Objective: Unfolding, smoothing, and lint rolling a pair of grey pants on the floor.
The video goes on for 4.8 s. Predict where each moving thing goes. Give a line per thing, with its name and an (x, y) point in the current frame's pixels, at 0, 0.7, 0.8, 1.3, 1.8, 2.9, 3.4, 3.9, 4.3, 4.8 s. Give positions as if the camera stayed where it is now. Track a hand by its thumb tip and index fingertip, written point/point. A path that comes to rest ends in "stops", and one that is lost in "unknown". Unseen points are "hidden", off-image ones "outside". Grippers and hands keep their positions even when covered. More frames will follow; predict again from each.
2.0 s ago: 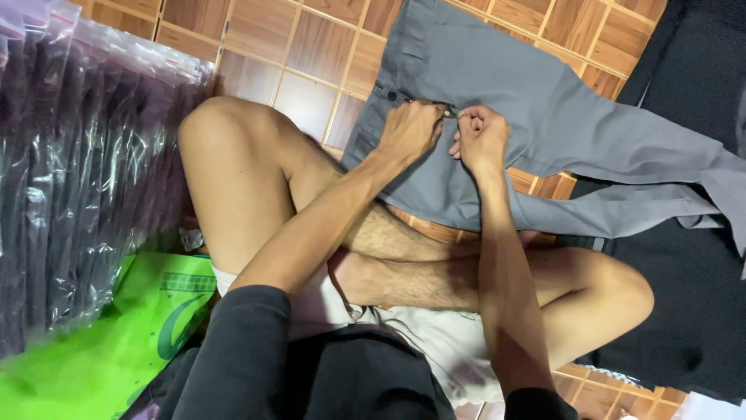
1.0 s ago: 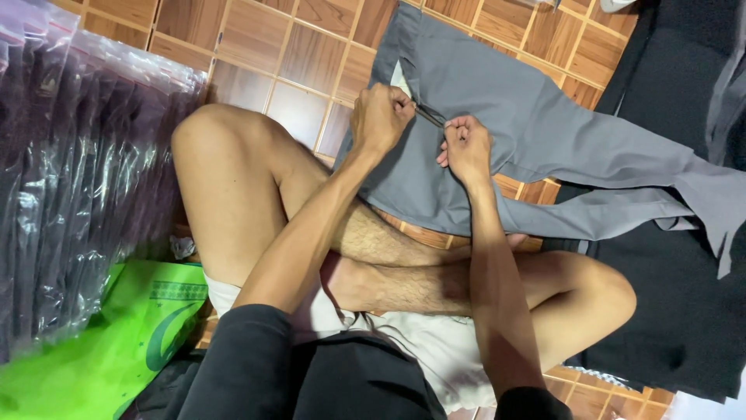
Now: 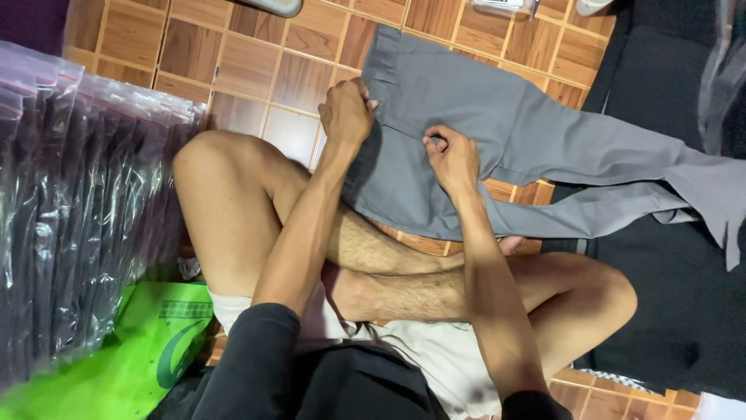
grey pants: (495, 146) (495, 134) (494, 134) (480, 144) (473, 141) (488, 143) (528, 163) (508, 195) (483, 203) (450, 149)
left hand: (366, 107)/(364, 100) (344, 79)/(336, 67) (368, 90)/(342, 65) (448, 215)/(448, 203) (415, 231)/(409, 219) (462, 244)/(438, 238) (449, 247)/(414, 222) (322, 142)/(286, 166) outside (403, 184)/(429, 105)
right hand: (429, 142)/(430, 138) (464, 181)/(481, 162) (465, 190)/(481, 167) (476, 140)/(493, 140) (460, 148)/(487, 131) (502, 182)/(517, 156) (638, 152)/(631, 131) (726, 299)/(718, 305) (604, 161)/(629, 148) (440, 198)/(470, 126)

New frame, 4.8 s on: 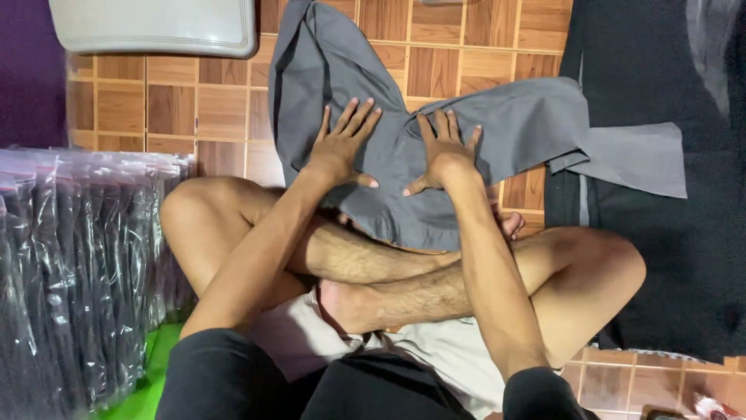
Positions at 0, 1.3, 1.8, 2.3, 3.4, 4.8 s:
grey pants: (408, 146) (400, 145) (398, 142) (396, 130) (465, 144) (451, 154)
left hand: (373, 189)/(377, 111) (355, 208)/(379, 123) (376, 211)/(384, 125) (324, 118)/(325, 95) (395, 184)/(386, 185) (317, 129)/(288, 88)
right hand: (410, 194)/(423, 119) (505, 134)/(498, 115) (427, 202)/(407, 127) (426, 188)/(415, 161) (571, 126)/(560, 131) (565, 119)/(562, 103)

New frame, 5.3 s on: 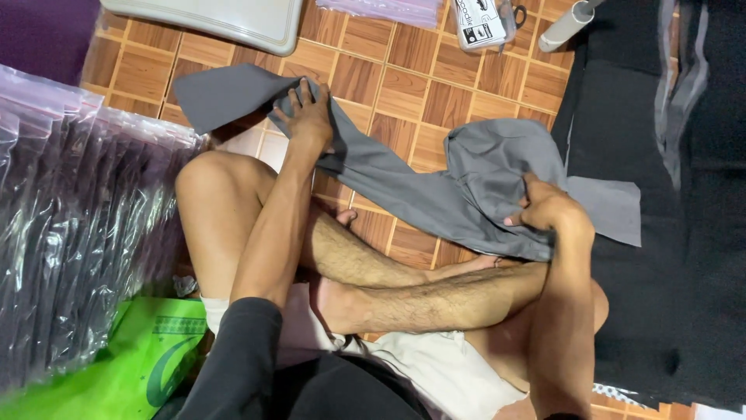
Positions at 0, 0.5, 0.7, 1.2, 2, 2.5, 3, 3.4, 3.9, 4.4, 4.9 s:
grey pants: (455, 192) (484, 187) (483, 180) (490, 185) (514, 207) (503, 198) (508, 194) (505, 196) (502, 195) (502, 197) (495, 194)
left hand: (325, 148)/(324, 86) (382, 138)/(401, 133) (339, 102)/(348, 73) (329, 49)/(329, 40) (410, 181)/(402, 162) (411, 170)/(411, 157) (399, 176)/(408, 157) (410, 176)/(415, 151) (394, 153)/(390, 164) (369, 138)/(367, 118) (252, 81)/(231, 83)
right hand: (509, 224)/(530, 180) (591, 176)/(590, 140) (472, 156)/(463, 136) (455, 245)/(425, 177) (441, 188)/(423, 172) (444, 179)/(436, 170) (469, 156)/(456, 146) (438, 173)/(430, 157) (434, 179)/(430, 166) (431, 182)/(435, 193) (604, 154)/(614, 143)

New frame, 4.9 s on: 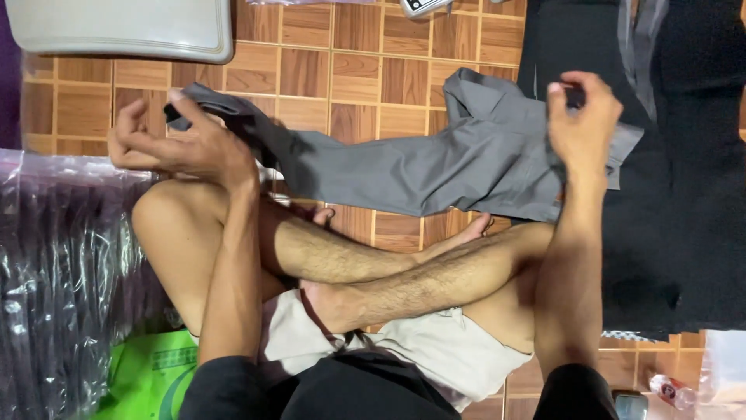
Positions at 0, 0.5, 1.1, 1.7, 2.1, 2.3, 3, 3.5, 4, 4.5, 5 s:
grey pants: (449, 157) (417, 174) (381, 208) (379, 197) (373, 207) (372, 212) (362, 204) (366, 208) (371, 203) (370, 208) (362, 210)
left hand: (169, 96)/(146, 104) (352, 120)/(345, 115) (375, 183)/(365, 169) (424, 233)/(455, 211) (402, 175)/(388, 160) (388, 162)/(375, 148) (356, 145)/(363, 132) (369, 166)/(362, 155) (384, 183)/(380, 165) (382, 170)/(384, 153) (377, 163)/(381, 151)
right hand: (557, 91)/(564, 77) (376, 258)/(360, 223) (414, 163)/(400, 157) (430, 97)/(424, 79) (403, 155)/(414, 139) (375, 188)/(379, 174) (411, 139)/(431, 168) (425, 145)/(415, 123) (444, 128)/(425, 102) (443, 131)/(439, 107) (462, 117)/(434, 98)

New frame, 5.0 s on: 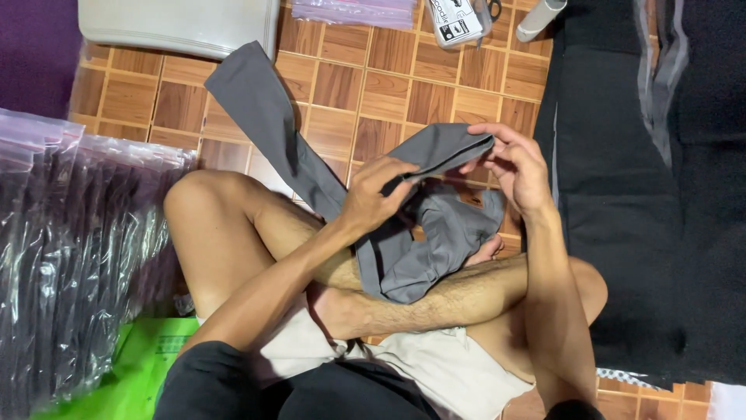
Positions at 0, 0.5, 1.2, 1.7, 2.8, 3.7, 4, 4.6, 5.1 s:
grey pants: (390, 222) (390, 222) (388, 221) (388, 222) (388, 220) (384, 225) (384, 223) (376, 221) (372, 216)
left hand: (412, 179)/(419, 169) (403, 161)/(407, 141) (402, 157)/(401, 141) (409, 167)/(392, 158) (406, 165)/(417, 155) (404, 178)/(405, 163) (386, 155)/(387, 139) (368, 162)/(364, 153) (349, 129)/(369, 118)
right hand: (499, 147)/(473, 126) (490, 130)/(481, 135) (428, 208)/(444, 177) (429, 225)/(460, 208) (441, 197)/(426, 146) (415, 187)/(412, 149) (410, 185)/(438, 140) (416, 201)/(445, 143) (432, 213)/(429, 195)

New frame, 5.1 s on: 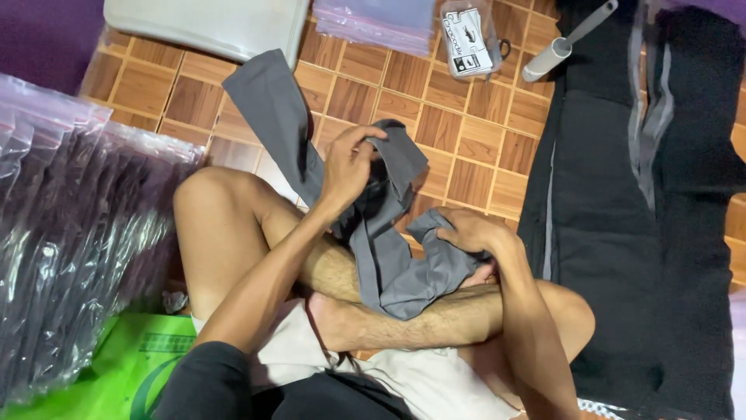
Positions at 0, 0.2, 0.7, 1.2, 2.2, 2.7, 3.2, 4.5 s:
grey pants: (379, 233) (380, 228) (481, 170) (499, 178) (499, 178) (499, 178) (499, 178) (461, 168)
small dark thread snips: hidden hidden hidden hidden hidden (381, 215) (379, 212) (343, 138)
left hand: (368, 147)/(388, 138) (349, 114)/(342, 102) (234, 100)/(204, 80) (270, 103)/(257, 79) (382, 211)/(385, 199) (387, 232)/(377, 223) (385, 226)/(377, 219) (337, 150)/(340, 127)
right hand: (438, 234)/(435, 217) (453, 211)/(447, 200) (677, 216)/(709, 197) (685, 214)/(697, 205) (444, 201)/(445, 187) (453, 205)/(450, 179) (456, 203)/(458, 194) (461, 206)/(480, 164)

